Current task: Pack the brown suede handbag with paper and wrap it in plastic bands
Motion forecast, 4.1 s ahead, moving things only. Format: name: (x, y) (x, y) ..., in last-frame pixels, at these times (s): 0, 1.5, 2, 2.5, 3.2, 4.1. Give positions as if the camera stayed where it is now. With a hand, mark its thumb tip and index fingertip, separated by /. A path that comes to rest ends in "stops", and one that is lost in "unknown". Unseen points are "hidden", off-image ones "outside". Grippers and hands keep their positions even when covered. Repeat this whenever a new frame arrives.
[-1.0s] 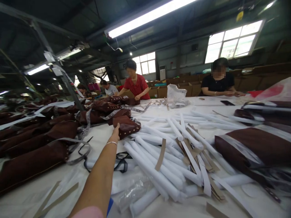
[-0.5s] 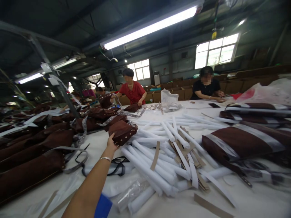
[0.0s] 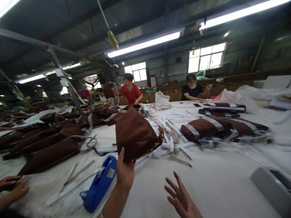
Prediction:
brown suede handbag: (135, 136) (196, 215) (189, 214) outside (187, 216) (181, 210)
left hand: (124, 148)/(127, 143) outside outside outside outside outside

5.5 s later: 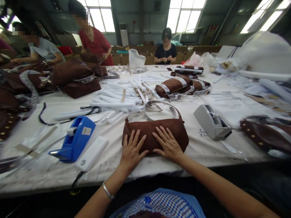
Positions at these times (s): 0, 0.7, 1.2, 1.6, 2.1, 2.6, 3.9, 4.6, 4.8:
brown suede handbag: (156, 136) (152, 134) (156, 139) (159, 141) (162, 152) (161, 155) (168, 161) stops
left hand: (147, 148)/(146, 134) (144, 146)/(143, 134) (144, 151)/(143, 138) (134, 132)/(137, 128) (139, 122)/(139, 117) (130, 103)/(128, 106) (127, 106)/(132, 104) (142, 120)/(142, 119) (147, 119)/(145, 118)
right hand: (154, 148)/(153, 132) (175, 134)/(176, 123) (181, 131)/(178, 125) (163, 117)/(160, 115) (151, 91)/(150, 97) (152, 128)/(150, 123) (145, 126)/(142, 129) (149, 117)/(149, 110) (151, 115)/(148, 118)

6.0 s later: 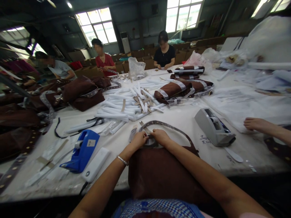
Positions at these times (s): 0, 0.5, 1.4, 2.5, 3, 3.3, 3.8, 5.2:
left hand: (147, 138)/(148, 138) (145, 141)/(148, 141) (148, 136)/(148, 134) (144, 139)/(140, 142) (142, 130)/(141, 130) (148, 136)/(150, 135) (146, 140)/(146, 140) (147, 139)/(148, 143)
right hand: (152, 136)/(151, 136) (151, 136)/(152, 136) (149, 136)/(149, 137) (147, 138)/(149, 136) (148, 142)/(151, 145) (149, 142)/(152, 145) (149, 146)/(151, 148) (152, 137)/(149, 138)

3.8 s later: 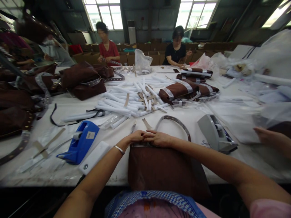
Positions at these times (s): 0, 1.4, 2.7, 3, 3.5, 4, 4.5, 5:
left hand: (148, 139)/(148, 139) (150, 138)/(149, 142) (146, 132)/(146, 133) (147, 133)/(147, 132) (148, 132)/(147, 134) (149, 132)/(147, 133) (148, 125)/(147, 126) (156, 118)/(158, 111)
right hand: (151, 145)/(153, 147) (154, 137)/(151, 137) (151, 132)/(152, 131) (148, 134)/(150, 133) (152, 130)/(149, 125) unknown

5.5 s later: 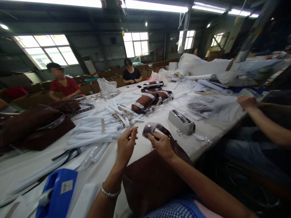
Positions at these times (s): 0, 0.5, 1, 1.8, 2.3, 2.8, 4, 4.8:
brown suede handbag: (155, 176) (159, 184) (160, 180) (160, 174) (158, 177) (143, 166) (140, 145) (139, 148)
left hand: (139, 131)/(140, 130) (155, 146)/(155, 145) (152, 150)/(154, 146) (123, 157)/(126, 158) (119, 156)/(121, 157) (99, 140)/(96, 141) (126, 149)/(121, 147) (125, 148)/(123, 146)
right hand: (148, 134)/(147, 139) (161, 152)/(155, 147) (157, 149)/(158, 156) (156, 151)/(157, 156) (154, 151)/(157, 157) (144, 130)/(144, 137) (133, 154)/(130, 159) (156, 140)/(150, 139)

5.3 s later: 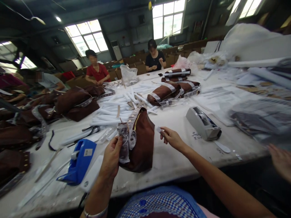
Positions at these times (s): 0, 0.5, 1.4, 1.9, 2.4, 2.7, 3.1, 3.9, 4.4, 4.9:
brown suede handbag: (139, 141) (139, 143) (138, 143) (137, 143) (136, 144) (133, 147) (132, 147) (134, 147) stops
small white paper strip: (159, 130) (137, 139) hidden hidden hidden hidden hidden hidden hidden hidden
left hand: (124, 136)/(126, 134) (127, 137)/(129, 136) (127, 139)/(127, 137) (128, 139)/(128, 137) (130, 143)/(130, 139) (130, 141)/(131, 141) (128, 140)/(130, 137) (130, 148)/(130, 134) (131, 144)/(128, 139) (130, 145)/(125, 137)
right hand: (161, 131)/(158, 131) (142, 138)/(138, 137) (135, 141)/(131, 144) (132, 141)/(130, 140) (133, 143)/(131, 140) (135, 143)/(133, 140) (136, 143)/(135, 142) (138, 143)/(135, 140) (135, 144)/(133, 141) (144, 140)/(136, 139)

